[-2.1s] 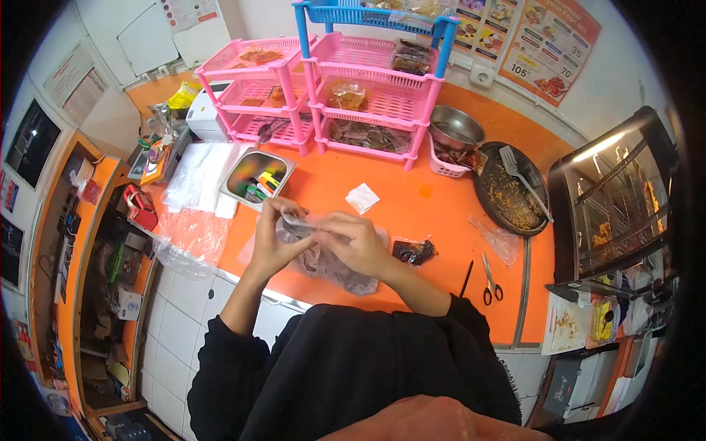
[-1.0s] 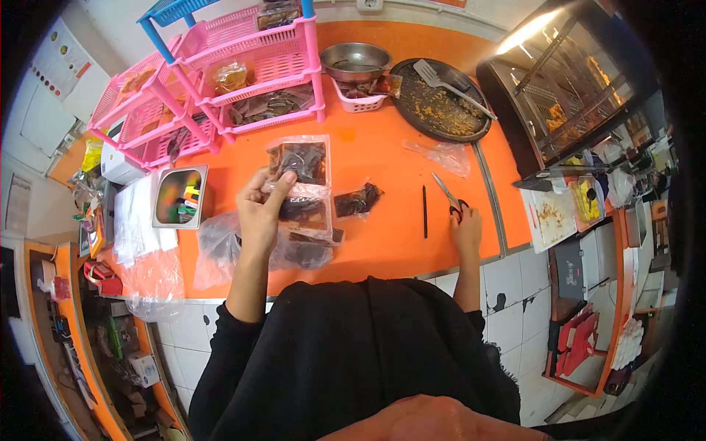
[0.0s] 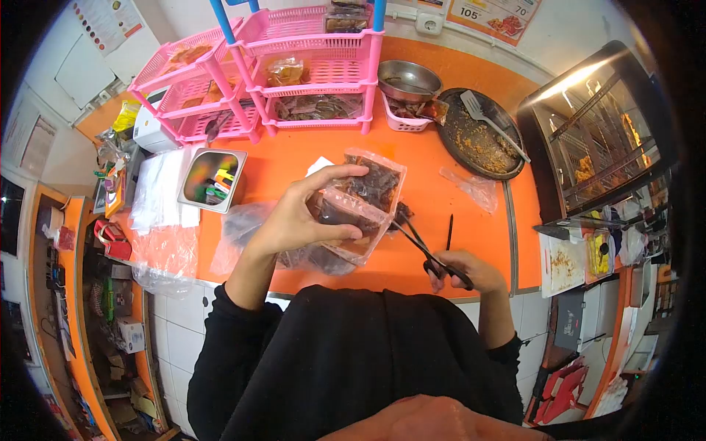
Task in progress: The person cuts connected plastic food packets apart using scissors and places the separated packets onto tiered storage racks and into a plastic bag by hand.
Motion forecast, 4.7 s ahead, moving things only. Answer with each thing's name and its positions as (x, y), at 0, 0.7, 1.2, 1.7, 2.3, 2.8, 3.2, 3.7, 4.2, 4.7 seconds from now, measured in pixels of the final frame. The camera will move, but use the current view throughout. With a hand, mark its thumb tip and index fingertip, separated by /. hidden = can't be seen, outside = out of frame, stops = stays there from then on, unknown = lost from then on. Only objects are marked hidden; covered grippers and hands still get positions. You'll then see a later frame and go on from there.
black-handled scissors: (428, 254) (410, 257) (401, 258) (400, 264) (423, 204) (406, 252) (396, 245) (390, 247) (388, 234) (412, 207)
bunch of connected dark food packets: (359, 204) (375, 234) (374, 241) (375, 249) (374, 230) (368, 220) (372, 221) (372, 237) (369, 241) (370, 227)
left hand: (358, 240)/(364, 173) (371, 254)/(387, 208) (372, 252)/(391, 220) (375, 258)/(401, 232) (369, 245)/(361, 192) (357, 246)/(363, 199) (361, 255)/(370, 205) (362, 253)/(376, 206) (364, 241)/(378, 202) (361, 239)/(360, 192)
right hand: (447, 288)/(438, 279) (425, 271)/(432, 279) (409, 264)/(411, 277) (391, 255)/(386, 258) (403, 219)/(400, 216) (429, 272)/(432, 277) (411, 263)/(418, 272) (399, 258)/(408, 268) (395, 247)/(381, 238) (404, 224)/(400, 221)

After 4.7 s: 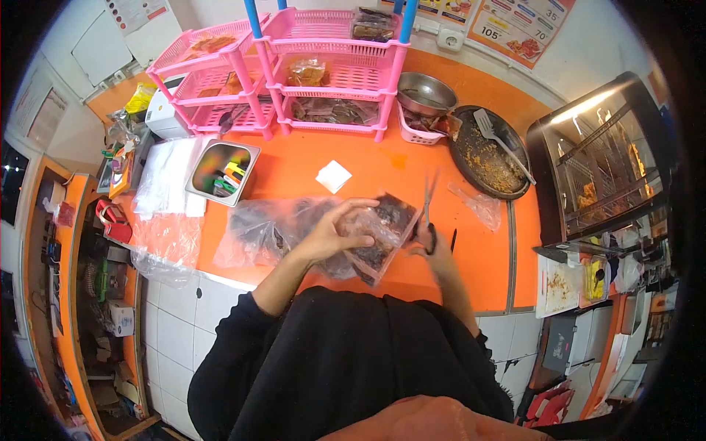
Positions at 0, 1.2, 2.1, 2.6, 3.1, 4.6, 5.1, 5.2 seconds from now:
black-handled scissors: (427, 218) (406, 266) (431, 235) (408, 259) (403, 260) (404, 240) stops
bunch of connected dark food packets: (381, 234) (387, 248) (366, 217) (379, 224) (385, 234) hidden hidden hidden
left hand: (370, 245)/(374, 199) (376, 260)/(389, 223) (358, 233)/(358, 191) (369, 244)/(372, 198) (374, 256)/(383, 212) (282, 243)/(278, 241) (277, 245)/(279, 236) (265, 244)/(272, 232)
right hand: (413, 234)/(409, 231) (397, 271)/(400, 280) (432, 253)/(428, 255) (418, 280)/(423, 287) (410, 280)/(416, 285) (401, 255)/(403, 266) stops

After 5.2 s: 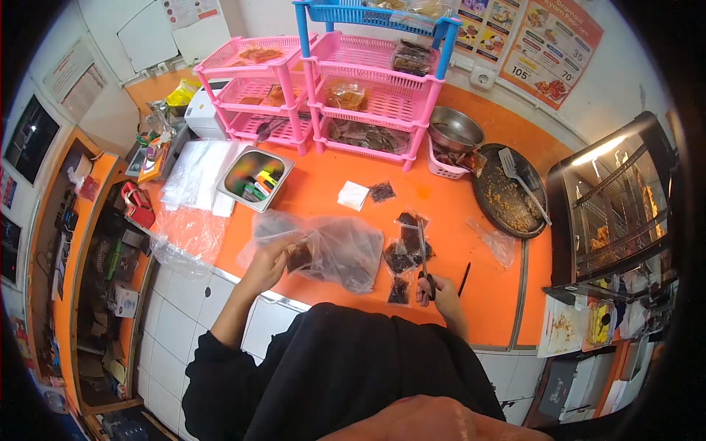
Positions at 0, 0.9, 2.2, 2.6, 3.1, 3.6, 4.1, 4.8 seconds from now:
black-handled scissors: (425, 265) (415, 274) (408, 270) (409, 273) (438, 245) (422, 285) (412, 292) (406, 285)
bunch of connected dark food packets: (297, 256) (378, 220) (396, 259) (392, 263) (382, 265) (390, 252) (387, 264) (377, 274)
left hand: (290, 250)/(297, 241) (368, 215)/(373, 200) (392, 268)/(407, 238) (391, 266)/(405, 242) (378, 266)/(386, 227) (378, 274)/(392, 229) (375, 282)/(393, 240) (377, 281)/(397, 245)
right hand: (421, 280)/(419, 292) (422, 315)/(427, 305) (406, 283)/(409, 296) (405, 280)/(401, 281) (423, 261)/(417, 257) (429, 309)/(436, 313) (411, 305)/(420, 311) (399, 289)/(400, 302)

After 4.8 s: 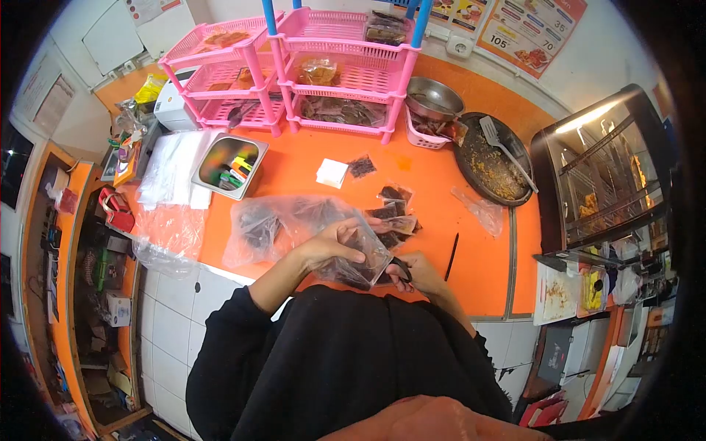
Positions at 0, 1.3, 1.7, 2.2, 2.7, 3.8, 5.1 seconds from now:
black-handled scissors: (395, 262) (401, 269) (398, 268) (408, 234) (431, 246) (401, 273) (470, 247)
bunch of connected dark food packets: (364, 254) (376, 241) (376, 253) (373, 242) (363, 217) (387, 257) hidden
left hand: (364, 261)/(381, 222) (366, 261)/(381, 213) (370, 267)/(386, 228) (374, 251)/(382, 211) (350, 228)/(354, 201) (376, 263)/(388, 237) (376, 260)/(377, 223)
right hand: (388, 267)/(391, 280) (403, 287)/(410, 291) (384, 269)/(387, 281) (382, 252)/(384, 230) (431, 264)/(428, 269) (388, 274)/(393, 287) (413, 268)/(421, 260)

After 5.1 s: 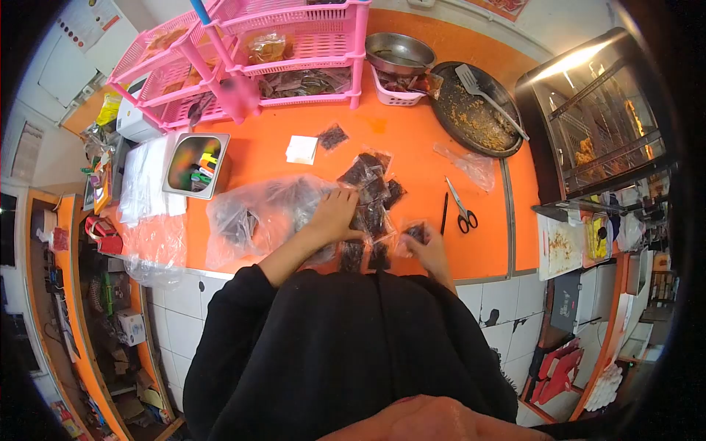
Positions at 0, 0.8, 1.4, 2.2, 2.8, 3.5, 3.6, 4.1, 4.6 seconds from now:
single dark food packet: (332, 137) (332, 137) (332, 137) (332, 137) (332, 137) (332, 137) (332, 137) (332, 137) (357, 139)
stack of cut dark food packets: (370, 220) (351, 252) outside outside outside outside outside outside outside
stack of cut dark food packets: (415, 236) (373, 217) (361, 225) (309, 38) outside outside (286, 2) outside outside
left hand: (361, 235)/(355, 195) (346, 260)/(348, 240) outside outside outside outside outside (275, 1)/(270, 2) (287, 22)/(282, 9)
right hand: (401, 239)/(409, 228) (370, 233)/(385, 202) (360, 238)/(368, 205) (297, 56)/(306, 26) (268, 3)/outside (286, 5)/outside (286, 6)/outside (273, 67)/(252, 60) (345, 139)/(348, 133)

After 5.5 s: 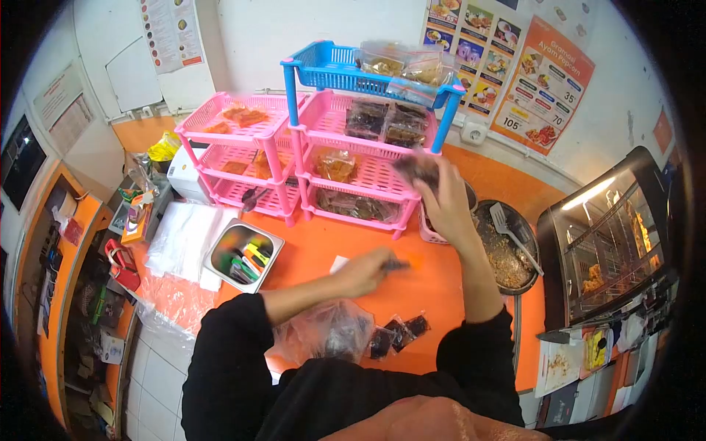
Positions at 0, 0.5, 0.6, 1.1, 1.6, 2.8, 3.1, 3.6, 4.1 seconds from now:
single dark food packet: (415, 170) (355, 121) (355, 117) (353, 120) hidden hidden hidden hidden hidden
single dark food packet: (394, 265) (313, 123) (323, 122) (330, 109) (331, 113) hidden hidden hidden hidden
single dark food packet: (417, 326) (417, 326) (417, 326) (417, 326) (417, 326) (417, 326) (417, 326) (416, 332) (405, 338)
single dark food packet: (379, 343) (379, 343) (379, 343) (379, 343) (379, 343) (379, 343) (379, 343) (380, 346) (371, 222)
left hand: (381, 274)/(393, 266) (301, 135)/(299, 121) (310, 128)/(309, 116) (313, 114)/(312, 106) (310, 116)/(308, 106) (347, 128)/(343, 123) (352, 125)/(343, 109) (386, 345)/(396, 320) (384, 227)/(384, 224)
right hand: (421, 183)/(428, 162) (365, 118)/(356, 104) (365, 115)/(355, 99) (364, 147)/(364, 135) (362, 141)/(359, 126) (388, 123)/(374, 104) (406, 227)/(395, 205) (408, 343)/(416, 322) (407, 337)/(415, 331)

